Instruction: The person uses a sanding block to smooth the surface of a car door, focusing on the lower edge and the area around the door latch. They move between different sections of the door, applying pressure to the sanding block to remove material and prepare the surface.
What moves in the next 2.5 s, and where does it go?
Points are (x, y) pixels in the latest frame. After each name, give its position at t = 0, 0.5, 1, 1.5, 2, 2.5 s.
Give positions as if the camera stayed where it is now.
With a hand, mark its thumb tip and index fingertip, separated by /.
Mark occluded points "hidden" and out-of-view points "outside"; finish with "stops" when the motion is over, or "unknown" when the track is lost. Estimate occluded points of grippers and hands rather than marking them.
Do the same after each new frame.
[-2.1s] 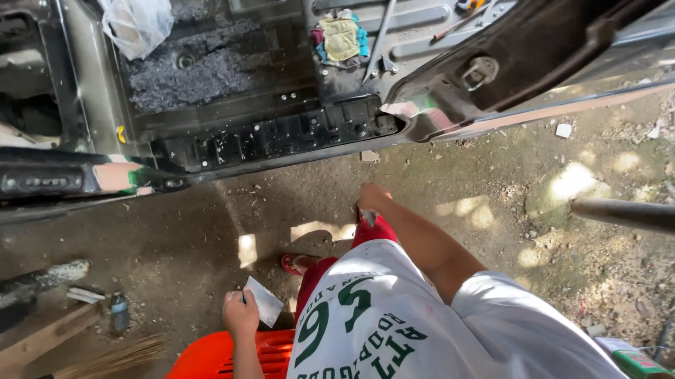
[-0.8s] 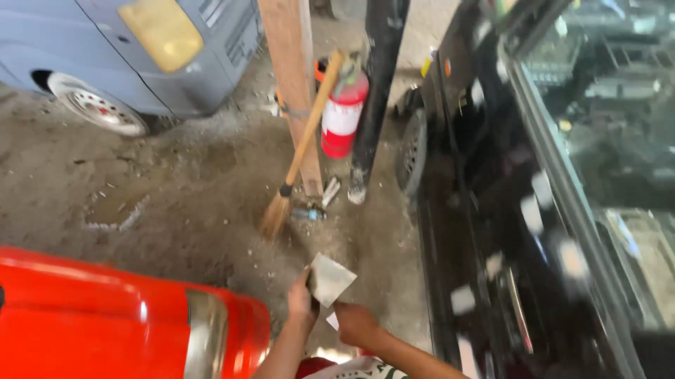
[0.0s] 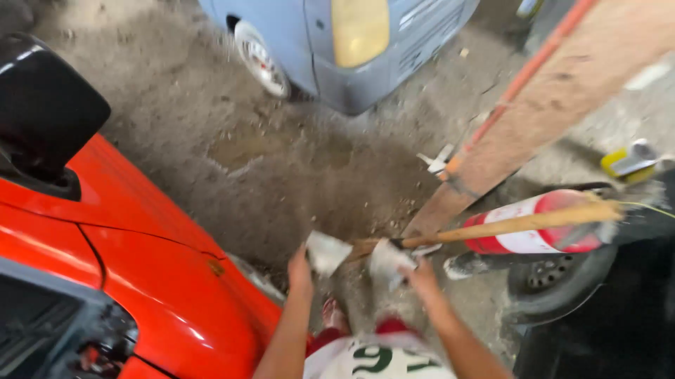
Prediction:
flat metal putty spreader: (327, 253) (297, 182) (305, 103) (301, 40) (364, 7) outside
flat metal putty spreader: (390, 263) (358, 170) (318, 79) (305, 36) (370, 31) (455, 2)
left hand: (306, 242)/(306, 249) (280, 166)/(283, 178) (293, 96)/(298, 106) (301, 30)/(306, 33) outside/(377, 2) outside
right hand: (397, 270)/(410, 262) (349, 176)/(351, 173) (319, 84)/(316, 85) (304, 39)/(303, 31) (364, 31)/(368, 30) (448, 2)/(454, 2)

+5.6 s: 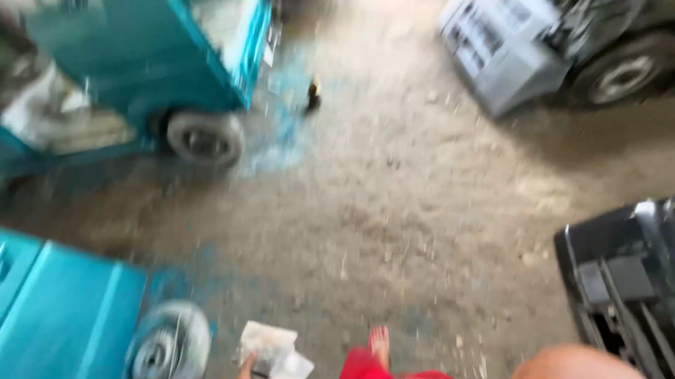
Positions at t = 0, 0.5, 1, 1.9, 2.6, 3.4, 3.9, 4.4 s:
flat metal putty spreader: (291, 366) (356, 181) (447, 95) outside outside outside outside outside
flat metal putty spreader: (267, 343) (348, 153) (440, 75) outside outside outside outside outside
left hand: (254, 336)/(252, 332) (341, 151)/(347, 154) (437, 73)/(439, 78) outside outside outside outside outside

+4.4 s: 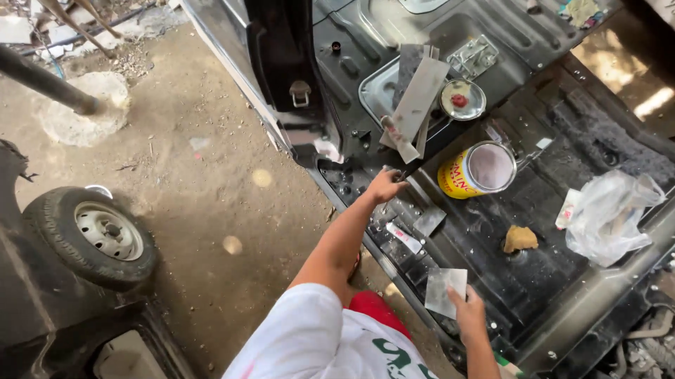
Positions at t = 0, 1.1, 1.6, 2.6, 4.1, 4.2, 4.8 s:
flat metal putty spreader: (397, 176) (273, 257) (218, 237) (144, 217) (142, 231) (141, 230) (155, 211)
flat metal putty spreader: (445, 291) (284, 284) (287, 268) (330, 167) (305, 160) (307, 162) (226, 240)
left hand: (406, 183)/(399, 176) (274, 258)/(298, 241) (224, 243)/(226, 230) (154, 218)/(149, 213) (155, 232)/(149, 231) (156, 231)/(148, 229) (159, 205)/(166, 211)
right hand: (450, 291)/(452, 287) (274, 279)/(292, 265) (287, 265)/(291, 276) (328, 168)/(333, 166) (302, 175)/(329, 144) (306, 177)/(328, 144) (227, 237)/(244, 222)

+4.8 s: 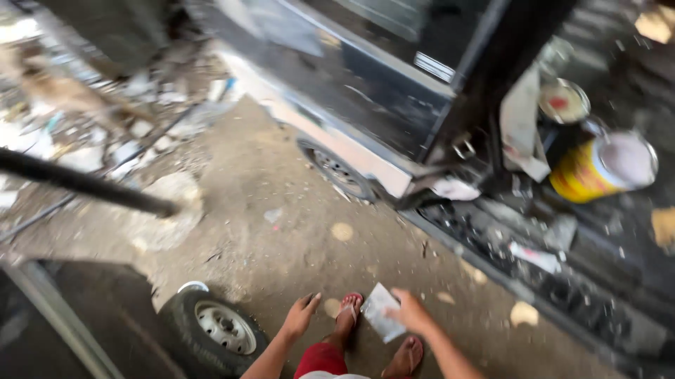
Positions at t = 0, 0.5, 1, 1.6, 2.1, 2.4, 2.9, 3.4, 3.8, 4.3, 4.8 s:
flat metal putty spreader: (311, 301) (427, 298) (448, 364) outside outside outside outside (454, 369) (443, 350) (435, 335) (400, 256)
flat metal putty spreader: (384, 312) (451, 299) outside (459, 352) outside outside (495, 365) (504, 346) (472, 361) outside outside
left hand: (319, 294)/(315, 297) (414, 292)/(427, 257) outside/(460, 316) outside/(408, 327) outside/(436, 322) outside/(494, 356) outside/(484, 329) outside/(481, 310) outside/(474, 305) (396, 362)/(464, 277) (317, 231)/(402, 165)
right hand: (385, 308)/(392, 288) (437, 311)/(436, 291) outside/(464, 371) (430, 364)/(440, 330) outside/(397, 378) outside/(435, 363) (458, 371)/(475, 336) (472, 367)/(482, 311) (450, 377)/(455, 328) outside/(422, 344) outside/(454, 360)

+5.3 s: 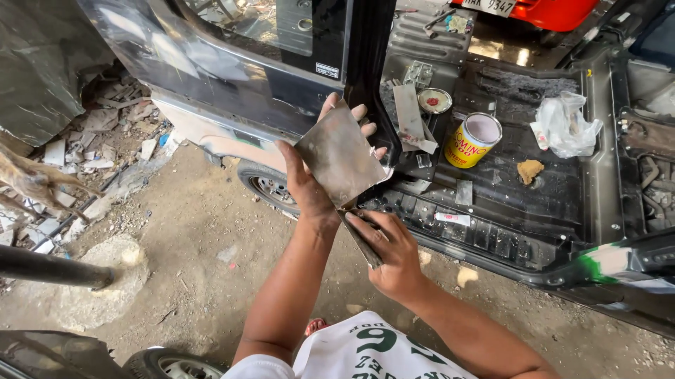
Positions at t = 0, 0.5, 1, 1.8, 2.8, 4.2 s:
flat metal putty spreader: (341, 155) (361, 183) (363, 184) (328, 161) (343, 184) (351, 180)
flat metal putty spreader: (361, 241) (376, 219) (391, 186) (374, 208) (370, 166) (414, 193)
left hand: (275, 151)/(330, 99) (348, 212)/(393, 153) (350, 209)/(378, 149) (347, 187)/(366, 138) (339, 182)/(344, 157) (341, 173)/(337, 160)
right hand: (365, 239)/(347, 217) (377, 224)/(375, 180) (382, 211)/(375, 172) (368, 198)/(362, 176) (365, 177)/(366, 156) (408, 200)/(404, 180)

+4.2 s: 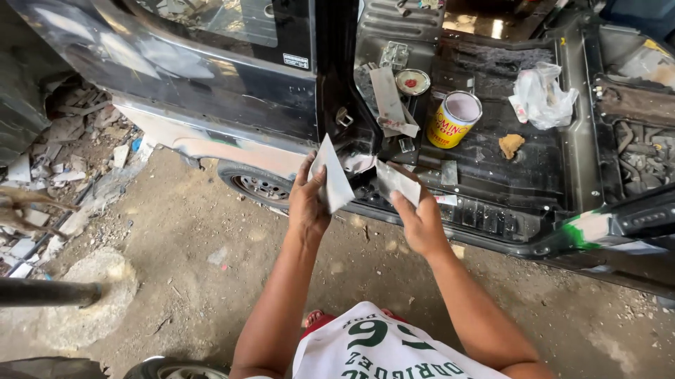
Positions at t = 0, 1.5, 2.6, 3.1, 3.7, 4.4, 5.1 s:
flat metal putty spreader: (333, 175) (351, 185) (362, 225) (302, 193) (278, 193) (332, 158) (333, 199)
flat metal putty spreader: (398, 184) (363, 175) (360, 178) (283, 153) (262, 156) (345, 127) (345, 216)
left hand: (322, 168)/(316, 155) (350, 176)/(357, 155) (352, 210)/(362, 215) (286, 183)/(288, 200) (274, 191)/(260, 179) (315, 171)/(309, 121) (323, 206)/(342, 165)
right hand: (392, 193)/(386, 172) (360, 182)/(354, 159) (384, 198)/(374, 190) (366, 223)/(361, 222) (368, 220)/(363, 200) (339, 225)/(334, 184) (338, 247)/(340, 194)

